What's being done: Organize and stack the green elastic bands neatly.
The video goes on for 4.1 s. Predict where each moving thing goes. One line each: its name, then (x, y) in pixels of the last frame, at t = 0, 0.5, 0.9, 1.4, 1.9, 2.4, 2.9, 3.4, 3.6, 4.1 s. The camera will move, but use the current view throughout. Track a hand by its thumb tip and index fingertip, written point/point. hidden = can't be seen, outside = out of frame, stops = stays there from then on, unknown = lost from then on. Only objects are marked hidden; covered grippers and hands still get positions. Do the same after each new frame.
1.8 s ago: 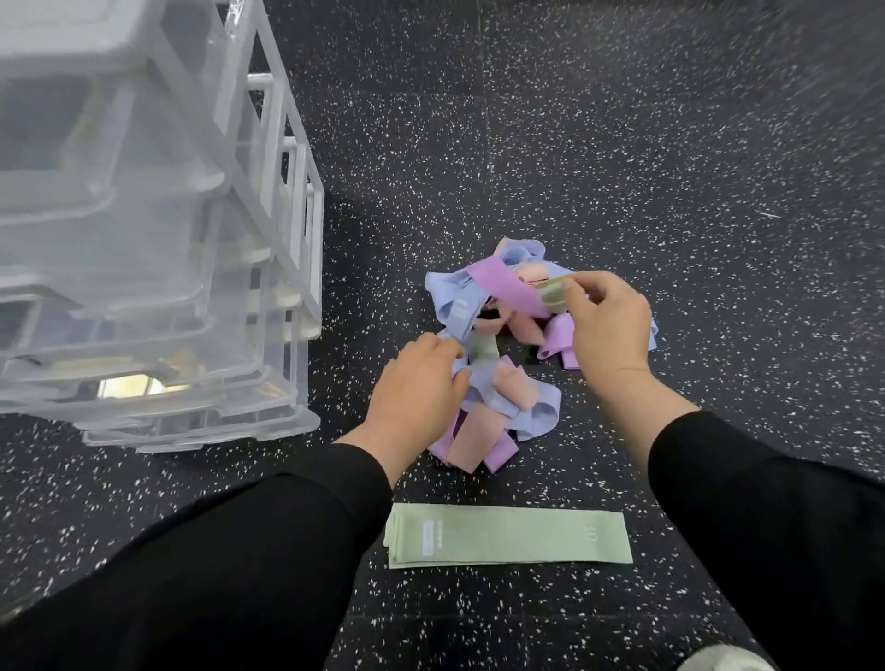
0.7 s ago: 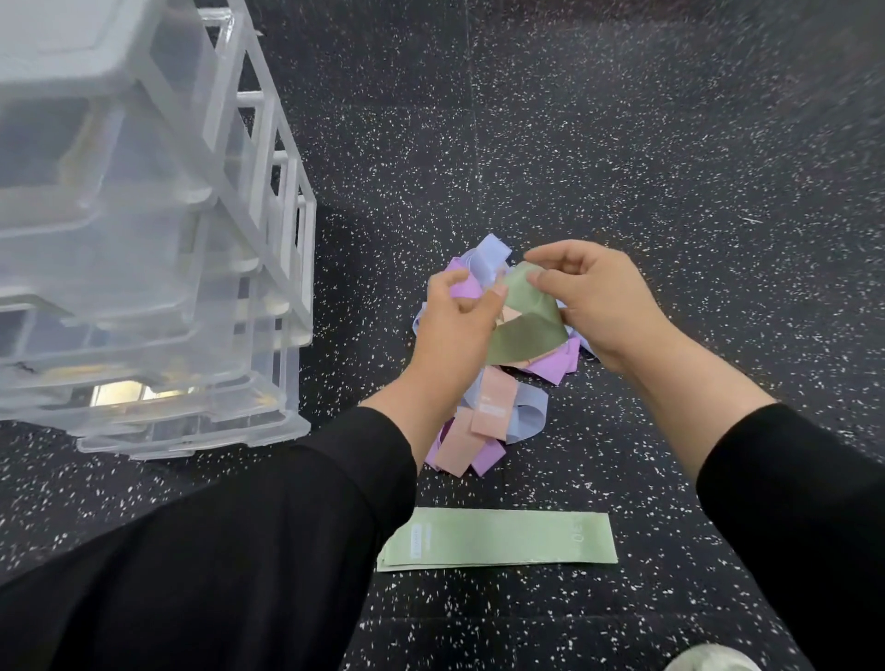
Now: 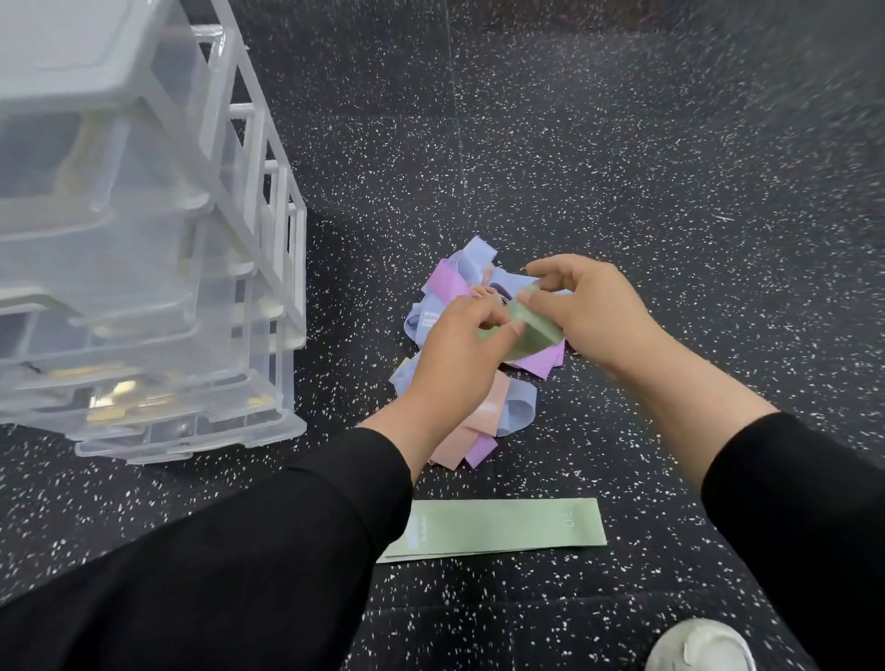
green elastic band: (532, 329) (516, 374) (516, 381) (562, 360) (512, 476) (493, 523) stops
green elastic band: (460, 353) (460, 353) (460, 353) (460, 353) (460, 353) (460, 353) (460, 353) (461, 361) (461, 364) (462, 372)
left hand: (514, 324)/(504, 342) (526, 310)/(519, 298) (526, 365)/(525, 367) (552, 423)/(554, 410) (394, 522)/(397, 516) (385, 534)/(381, 528) (405, 446)/(395, 446) (404, 382)/(401, 373) (416, 364)/(422, 347) (413, 385)/(404, 400)
right hand: (522, 286)/(524, 267) (544, 299)/(538, 315) (557, 310)/(550, 342) (657, 307)/(626, 268) (640, 453)/(627, 449) (608, 519)/(597, 517) (524, 410)/(515, 406) (467, 364)/(460, 363) (464, 365)/(461, 363) (479, 376)/(478, 377)

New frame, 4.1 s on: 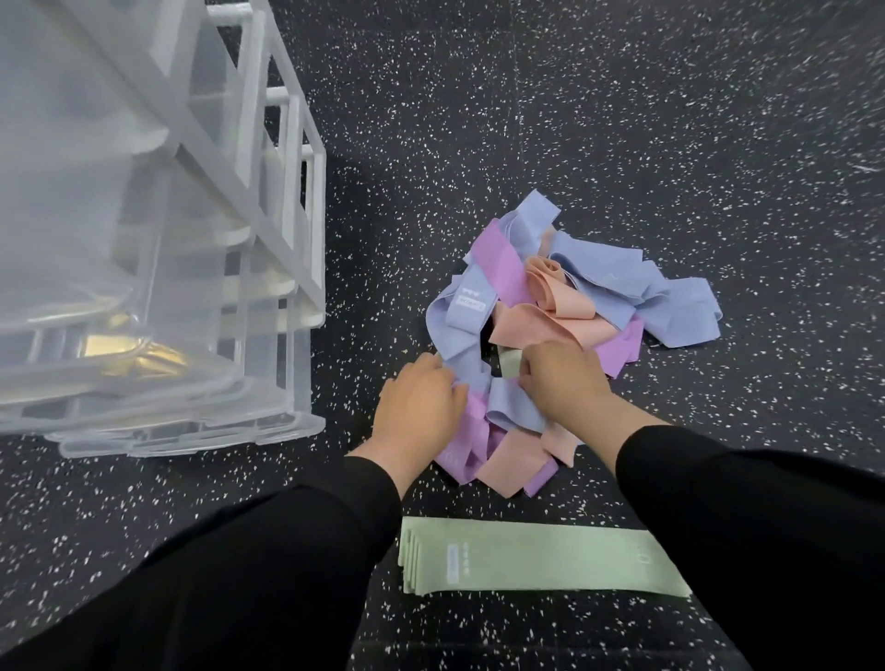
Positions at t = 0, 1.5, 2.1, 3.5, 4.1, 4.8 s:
green elastic band: (510, 362) (529, 335) (542, 317) (586, 611) (551, 575) hidden
left hand: (453, 381)/(441, 397) (457, 363)/(468, 366) (473, 368)/(467, 375) (382, 579)/(401, 561) (407, 562)/(417, 551) (416, 541)/(412, 507)
right hand: (532, 369)/(530, 370) (550, 333)/(545, 341) (574, 285)/(572, 284) (773, 613)/(752, 561) (678, 556)/(670, 530) (648, 557)/(655, 513)

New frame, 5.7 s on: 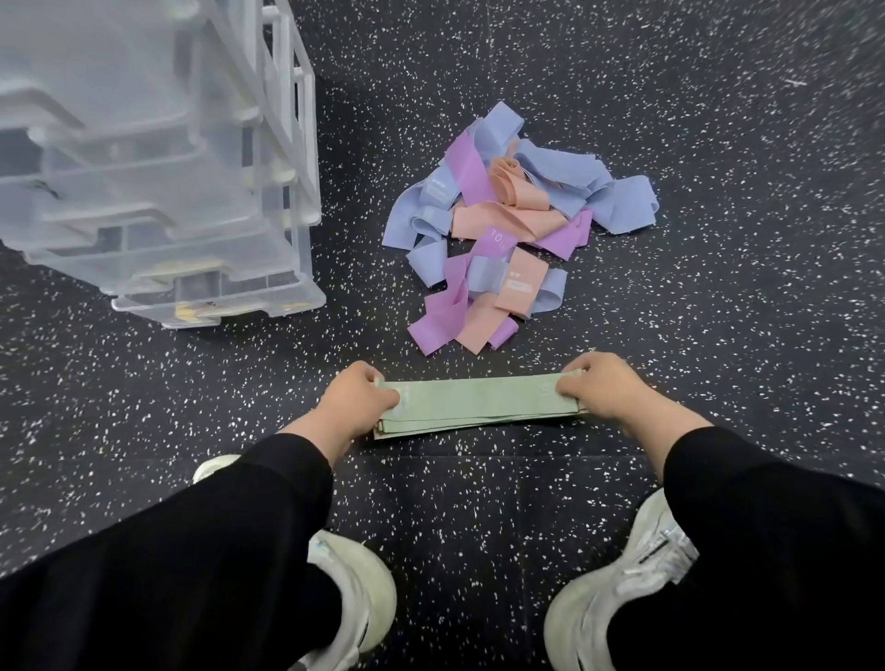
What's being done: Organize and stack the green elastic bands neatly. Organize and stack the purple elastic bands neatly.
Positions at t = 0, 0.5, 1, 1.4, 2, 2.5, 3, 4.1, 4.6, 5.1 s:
stack of green elastic bands: (477, 403) (457, 440) stops
purple elastic band: (442, 310) (442, 310) (442, 310) (442, 306) (469, 214) (427, 157) (417, 160) (359, 163) (413, 158) (371, 160)
left hand: (388, 397)/(384, 381) (360, 437)/(358, 410) (399, 339)/(386, 327) (418, 329)/(405, 321) (451, 192)/(449, 196) (447, 67)/(466, 71) (408, 114)/(413, 137) (381, 59)/(387, 71) (404, 55)/(400, 29) (374, 54)/(386, 91)
right hand: (563, 385)/(560, 379) (552, 428)/(552, 419) (527, 315)/(551, 338) (509, 311)/(504, 300) (475, 231)/(492, 190) (476, 119)/(478, 98) (484, 111)/(445, 138) (458, 69)/(453, 47) (443, 64)/(425, 70) (491, 102)/(476, 117)

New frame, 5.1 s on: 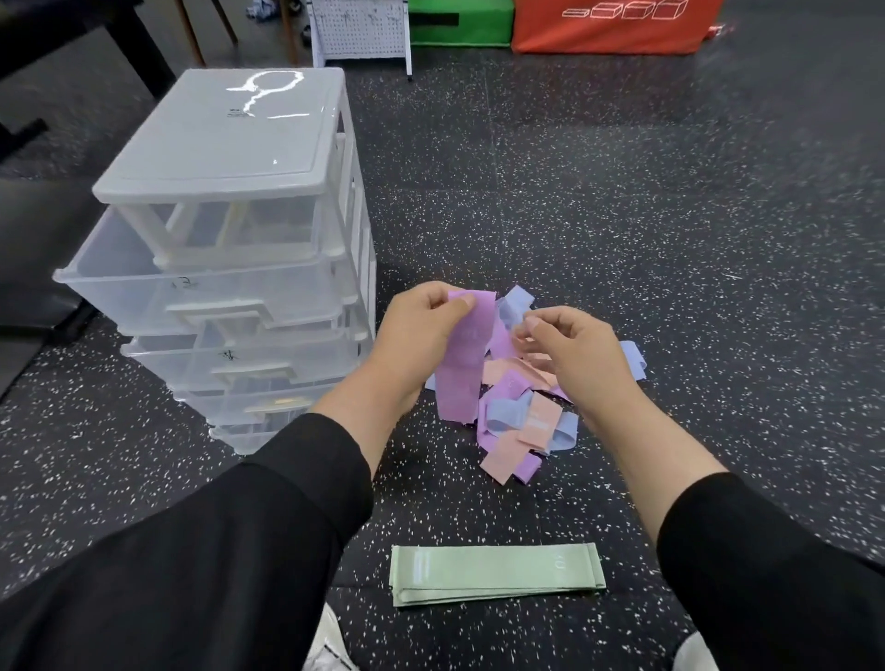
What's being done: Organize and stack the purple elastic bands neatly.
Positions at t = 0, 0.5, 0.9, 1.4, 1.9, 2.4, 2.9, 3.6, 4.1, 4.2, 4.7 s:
purple elastic band: (465, 356) (450, 403) (459, 396) (463, 391) (464, 385) (472, 304) (522, 314) (521, 296) (529, 298) stops
purple elastic band: (498, 397) (498, 397) (498, 397) (493, 346) (496, 330) (608, 165) hidden hidden hidden hidden hidden
left hand: (467, 297)/(472, 315) (455, 357)/(463, 365) (461, 359)/(470, 363) (464, 359)/(471, 367) (468, 347)/(476, 354) (496, 224)/(511, 233) (559, 140)/(562, 148) (547, 149)/(542, 150) (554, 166)/(532, 139) (553, 157)/(533, 135) (550, 159)/(583, 151)
right hand: (533, 320)/(522, 327) (549, 396)/(537, 394) (535, 390)/(526, 376) (521, 392)/(518, 399) (525, 363)/(513, 359) (554, 228)/(537, 200) (582, 159)/(552, 167) (583, 174)/(530, 166) (572, 186)/(532, 170) (577, 188)/(539, 172) (559, 172)/(545, 166)

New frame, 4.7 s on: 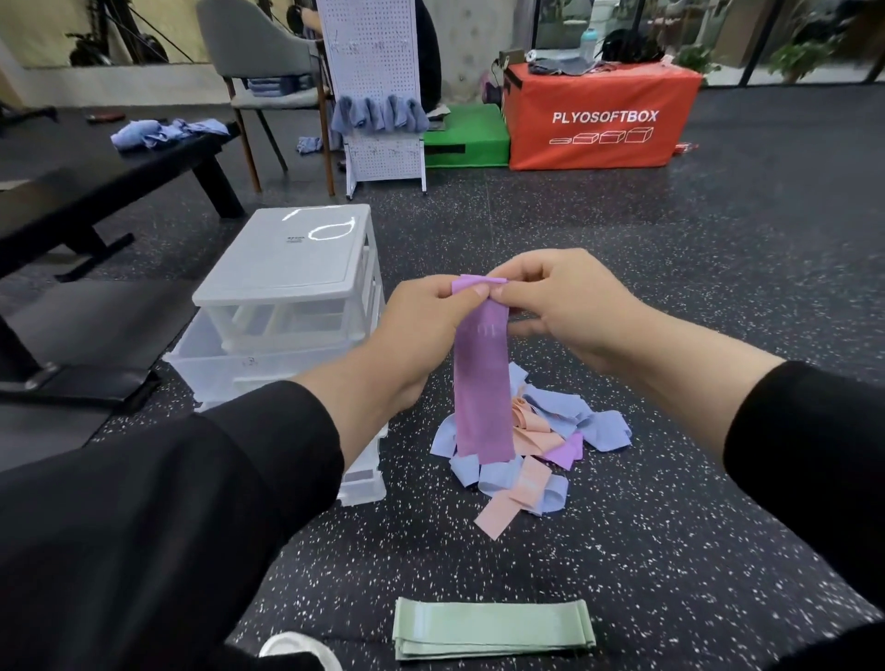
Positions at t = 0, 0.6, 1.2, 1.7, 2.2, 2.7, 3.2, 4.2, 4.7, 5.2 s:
purple elastic band: (483, 371) (455, 414) (494, 451) (495, 457) (498, 453) (501, 429) (494, 394) (484, 417) (461, 420) (460, 431)
purple elastic band: (564, 451) (564, 451) (564, 451) (566, 446) (570, 434) (553, 393) (533, 359) (499, 408) hidden hidden
left hand: (487, 288)/(506, 283) (463, 368)/(467, 383) (496, 408)/(494, 425) (499, 414)/(509, 420) (499, 412)/(504, 425) (506, 390)/(514, 403) (506, 352)/(508, 354) (491, 368)/(486, 379) (459, 389)/(459, 404) (457, 391)/(452, 403)
right hand: (493, 295)/(484, 292) (569, 381)/(564, 392) (569, 453)/(571, 451) (567, 462)/(564, 462) (581, 427)/(575, 424) (563, 369)/(557, 354) (538, 330)/(527, 314) (500, 369)/(487, 352) (522, 373)/(512, 377) (507, 408)/(500, 400)

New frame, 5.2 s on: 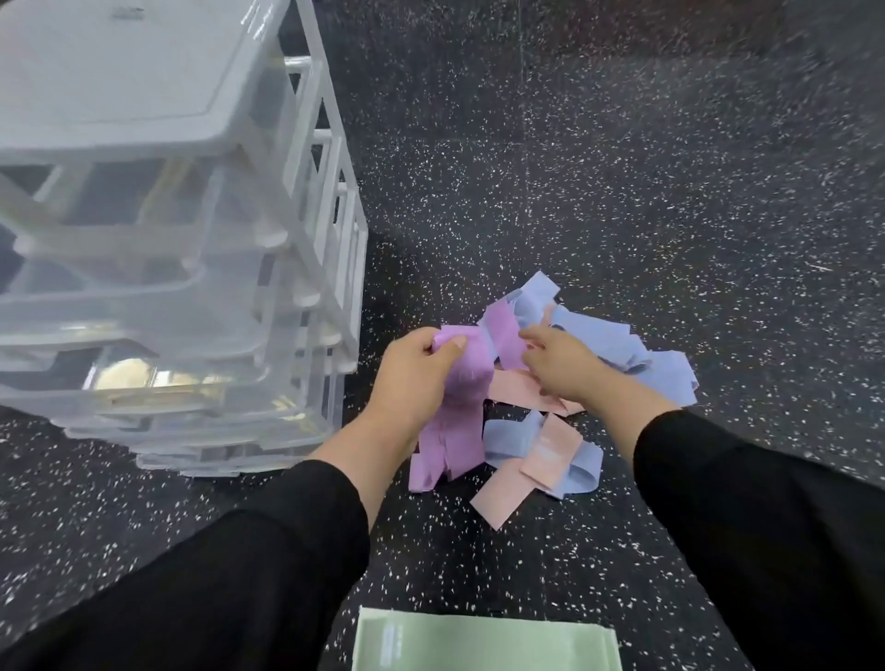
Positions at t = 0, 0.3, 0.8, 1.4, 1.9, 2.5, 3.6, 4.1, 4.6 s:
purple elastic band: (458, 408) (450, 408) (446, 407) (437, 370) (294, 632) hidden (609, 450) hidden (522, 501)
purple elastic band: (503, 332) (496, 317) (514, 313) (611, 341) hidden hidden hidden hidden (584, 543)
left hand: (457, 339)/(446, 361) (450, 344)/(437, 369) (448, 337)/(432, 369) (421, 223)/(386, 300) unknown
right hand: (532, 353)/(520, 336) (496, 364)/(499, 347) (536, 307)/(526, 299) (654, 263)/(608, 235) unknown

